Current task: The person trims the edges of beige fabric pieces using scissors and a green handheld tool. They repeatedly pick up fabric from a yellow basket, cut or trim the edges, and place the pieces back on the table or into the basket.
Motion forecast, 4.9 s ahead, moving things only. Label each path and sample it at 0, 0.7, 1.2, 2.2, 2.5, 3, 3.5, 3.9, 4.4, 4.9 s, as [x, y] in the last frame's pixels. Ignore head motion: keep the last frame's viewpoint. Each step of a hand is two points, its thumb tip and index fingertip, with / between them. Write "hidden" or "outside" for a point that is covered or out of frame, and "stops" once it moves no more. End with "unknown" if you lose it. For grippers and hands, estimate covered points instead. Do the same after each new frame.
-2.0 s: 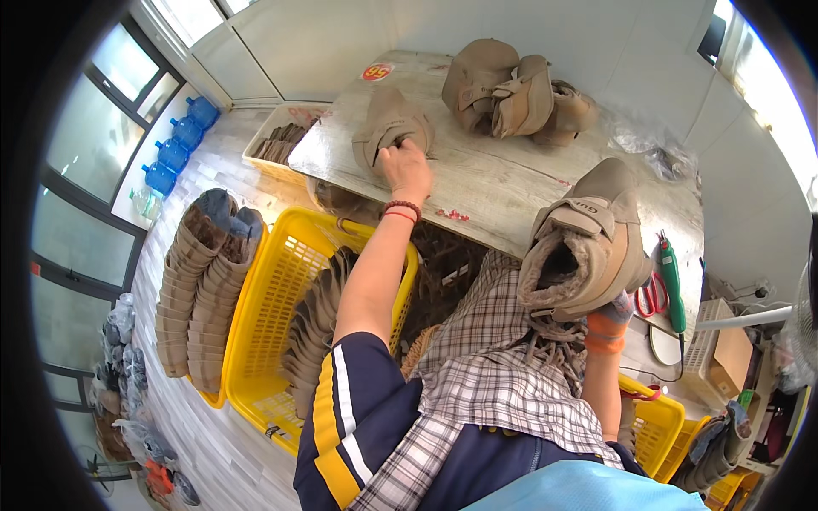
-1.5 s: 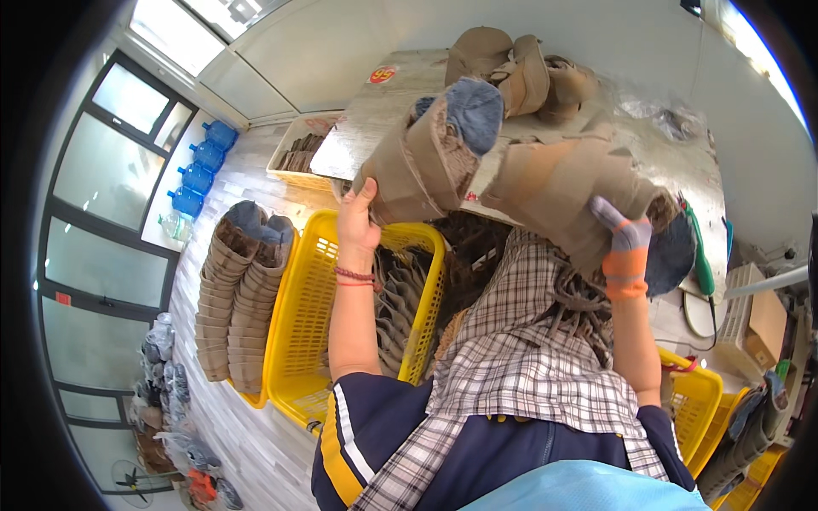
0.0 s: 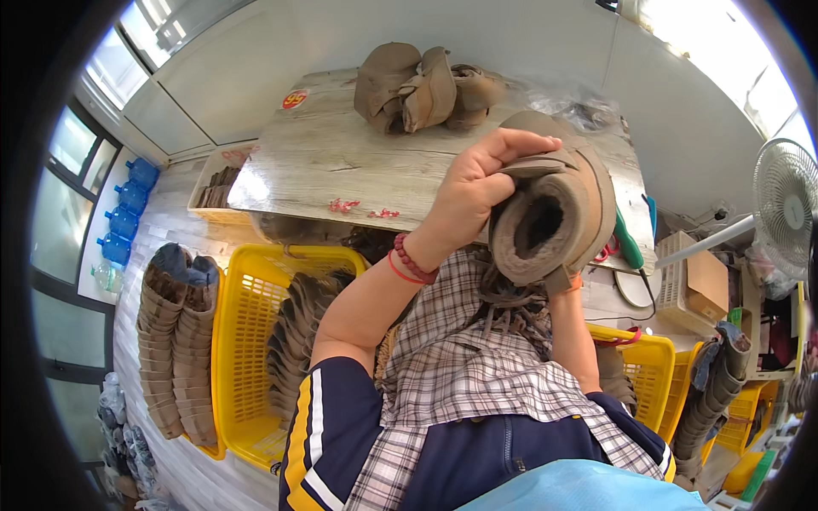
stack of nested beige shoe uppers: [571, 207] [548, 186] [533, 179] [440, 171] [457, 168] [481, 160] [472, 191] stops
small bunch of beige shoe uppers: [542, 222] [563, 208] [535, 182] hidden hidden hidden hidden hidden hidden hidden
small bunch of beige shoe uppers: [429, 92] [429, 92] [375, 100] [367, 182] [377, 182] hidden hidden hidden hidden hidden
beige fur-lined shoe upper: [474, 96] [474, 96] [474, 96] [474, 96] [474, 96] [474, 96] [457, 84] [384, 51] [355, 109] [406, 141]
beige fur-lined shoe upper: hidden hidden hidden hidden hidden hidden hidden [466, 92] [498, 56] [594, 162]
left hand: [514, 180]/[551, 145] [422, 130]/[403, 121] [333, 113]/[338, 109] [350, 205]/[356, 178] [366, 199]/[365, 184] [435, 88]/[434, 78] [447, 86]/[436, 82] [334, 72]/[344, 64] [262, 150]/[294, 161] [276, 178]/[319, 199]
right hand: [584, 222]/[564, 193] [577, 226]/[565, 207] [578, 221]/[563, 201] [498, 200]/[490, 176] [478, 181]/[479, 164] [489, 190]/[498, 179] [535, 211]/[535, 204] [513, 93]/[506, 77] [494, 78]/[497, 67] [571, 220]/[588, 170]

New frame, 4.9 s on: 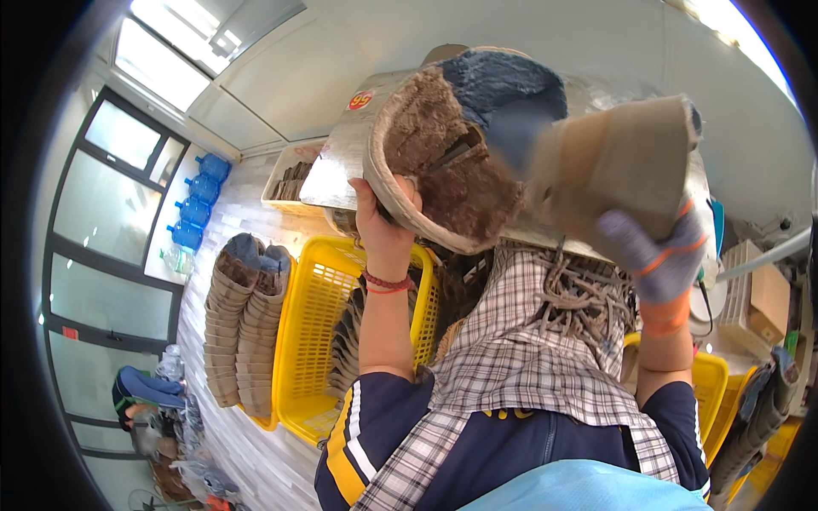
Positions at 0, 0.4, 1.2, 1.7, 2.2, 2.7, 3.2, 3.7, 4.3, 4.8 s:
beige fur-lined shoe upper: [460, 147] [491, 219] [540, 331] [540, 329] [537, 330] [536, 331] [551, 297] [660, 329] [601, 332] [605, 321]
beige fur-lined shoe upper: [611, 172] [578, 312] [581, 270] [581, 270] [581, 270] [581, 270] [581, 270] [581, 270] [555, 292] [556, 289]
red-handled scissors: [656, 239] [656, 239] [651, 240] [593, 305] [578, 303] [581, 300] [634, 309] [688, 336] [625, 339] [649, 314]
left hand: [341, 181]/[382, 201] [389, 209]/[406, 240] [478, 287]/[488, 302] [487, 280]/[495, 292] [488, 280]/[496, 291] [484, 282]/[493, 291] [499, 268]/[520, 262] [500, 297]/[504, 305] [465, 282]/[474, 284] [470, 281]/[475, 293]
right hand: [609, 226]/[628, 175] [543, 331]/[553, 319] [655, 260]/[667, 251] [606, 312]/[612, 287] [596, 314]/[593, 289] [599, 309]/[603, 287] [609, 345]/[613, 303] [659, 333]/[677, 319] [597, 342]/[612, 323] [610, 324]/[628, 304]

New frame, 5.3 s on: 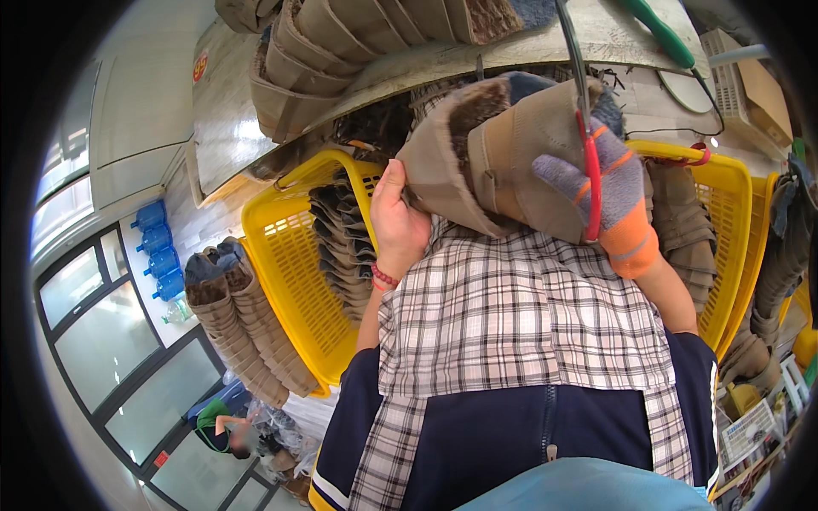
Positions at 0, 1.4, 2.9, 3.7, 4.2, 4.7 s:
beige fur-lined shoe upper: [539, 160] [698, 29] hidden hidden hidden hidden
beige fur-lined shoe upper: [447, 160] outside hidden hidden hidden hidden
beige shoe upper with strap: [245, 14] [245, 14] outside outside outside hidden
red-handled scissors: [587, 134] [663, 34] hidden hidden hidden hidden
left hand: [392, 161]/[416, 148] outside [214, 24]/[192, 12] unknown
right hand: [540, 166]/[558, 130] [613, 14]/outside unknown

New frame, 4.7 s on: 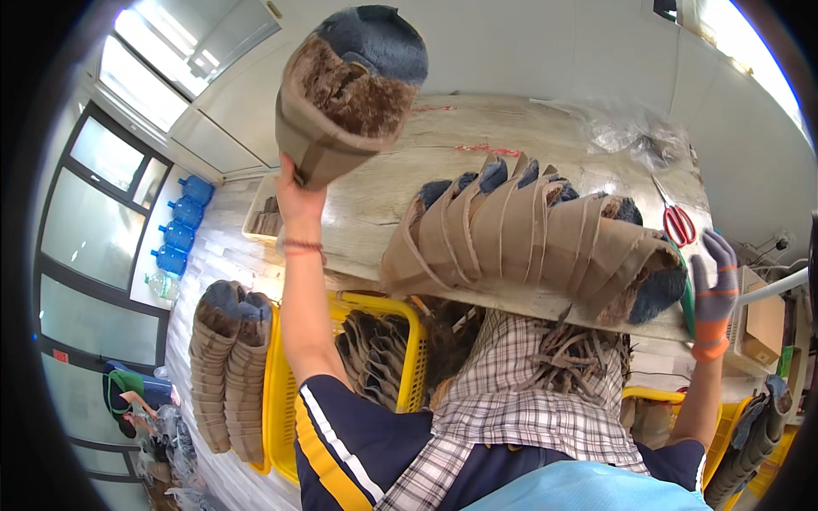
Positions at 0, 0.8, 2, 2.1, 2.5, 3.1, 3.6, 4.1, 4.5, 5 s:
stack of nested beige shoe uppers: [524, 240] [524, 240] [536, 230] [533, 230] [535, 186] [532, 114] [527, 109] stops
beige shoe upper with strap: [349, 100] [619, 390] hidden hidden hidden hidden hidden hidden hidden hidden
long stack of nested beige shoe uppers: hidden hidden hidden hidden hidden hidden [598, 450] [598, 450] [580, 456] [584, 463]
left hand: [285, 154]/[301, 139] [594, 391]/[581, 369] [370, 267]/[373, 265] [379, 262]/[381, 253] [394, 183]/[404, 173] [421, 125]/[413, 133] [484, 167]/[485, 162] [622, 385]/[628, 375] [607, 378]/[615, 360] [601, 381]/[614, 367]
right hand: [698, 261]/[706, 240] [600, 411]/[619, 376] [636, 259]/[640, 238] [636, 259]/[640, 237] [613, 212]/[615, 187] [602, 120]/[621, 127] [633, 405]/[656, 395] outside outside [557, 509]/[557, 504]

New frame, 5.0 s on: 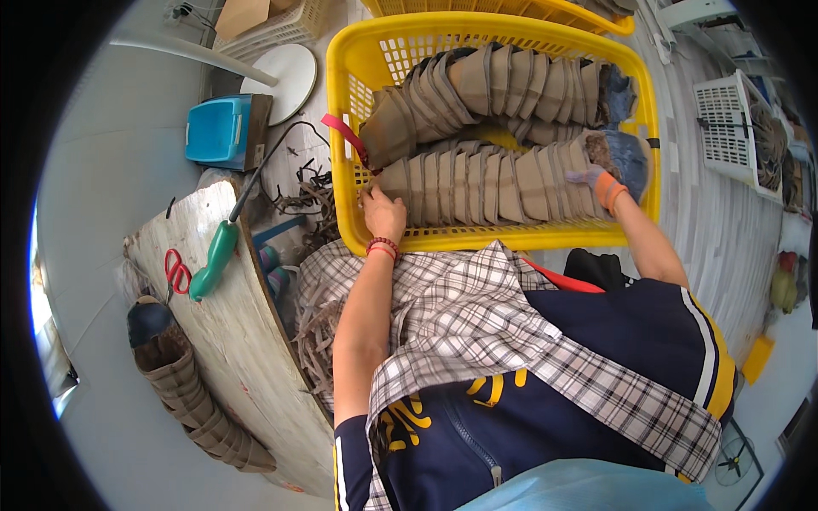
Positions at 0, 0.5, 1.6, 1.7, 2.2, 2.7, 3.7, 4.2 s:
long stack of nested beige shoe uppers: [505, 183] [507, 186] [510, 187] [507, 185] [502, 186] [504, 188] [500, 160] [238, 341]
left hand: [395, 197]/[374, 184] [436, 196]/[435, 186] [404, 200]/[392, 186] [398, 192]/[384, 182] [398, 198]/[398, 198] [406, 192]/[394, 192] [409, 197]/[401, 179] [329, 451]/[281, 433]
right hand: [573, 177]/[566, 172] [591, 172]/[573, 176] [591, 186]/[583, 187] [595, 182]/[584, 185] [593, 186]/[581, 187] [590, 187]/[578, 186] [599, 144]/[590, 137] outside

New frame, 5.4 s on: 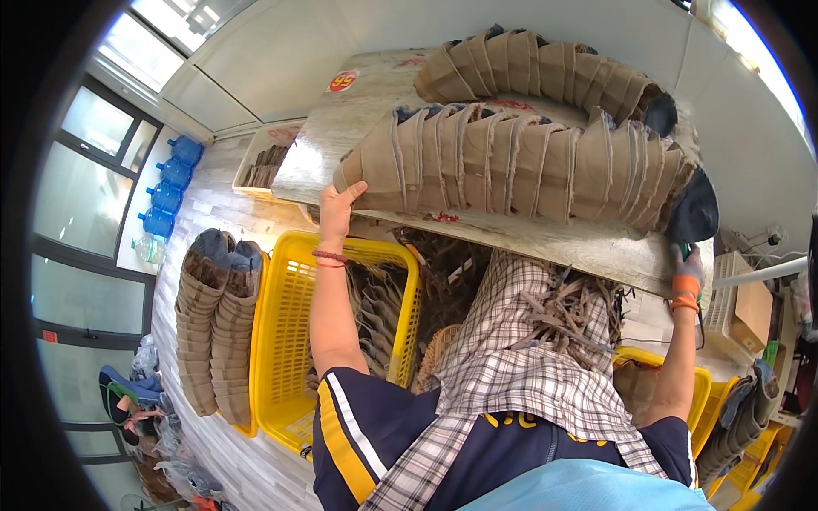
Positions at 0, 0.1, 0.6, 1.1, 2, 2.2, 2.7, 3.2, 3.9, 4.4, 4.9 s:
green electric trimmer: [684, 249] [681, 250] [698, 267] [644, 301] [637, 309] [633, 309] [613, 291] [603, 266] [630, 253] [640, 298] [631, 281]
nested pair of beige shoe uppers: [377, 164] [372, 157] [314, 168] [541, 231] [551, 239] [556, 239] [551, 206] [525, 196] [528, 204] [343, 144] hidden
beige fur-lined shoe upper: hidden hidden [420, 169] [420, 169] [420, 169] [420, 169] [420, 169] [420, 169] [420, 169] [420, 169] [386, 136]
left hand: [362, 182]/[361, 171] [347, 178]/[343, 168] [249, 219]/[259, 195] [455, 217]/[482, 208] [478, 220]/[501, 214] [485, 224]/[507, 216] [503, 270]/[498, 227] [518, 279]/[520, 265] [501, 292]/[517, 275] [356, 174]/[341, 177] [312, 131]/[332, 116]
right hand: [675, 247]/[691, 245] [673, 250]/[689, 242] [694, 268]/[697, 280] [636, 323]/[663, 310] [629, 333]/[652, 312] [624, 335]/[648, 312] [603, 320]/[628, 299] [589, 296]/[611, 274] [627, 271]/[622, 266] [623, 313]/[634, 300] [616, 301]/[637, 280]

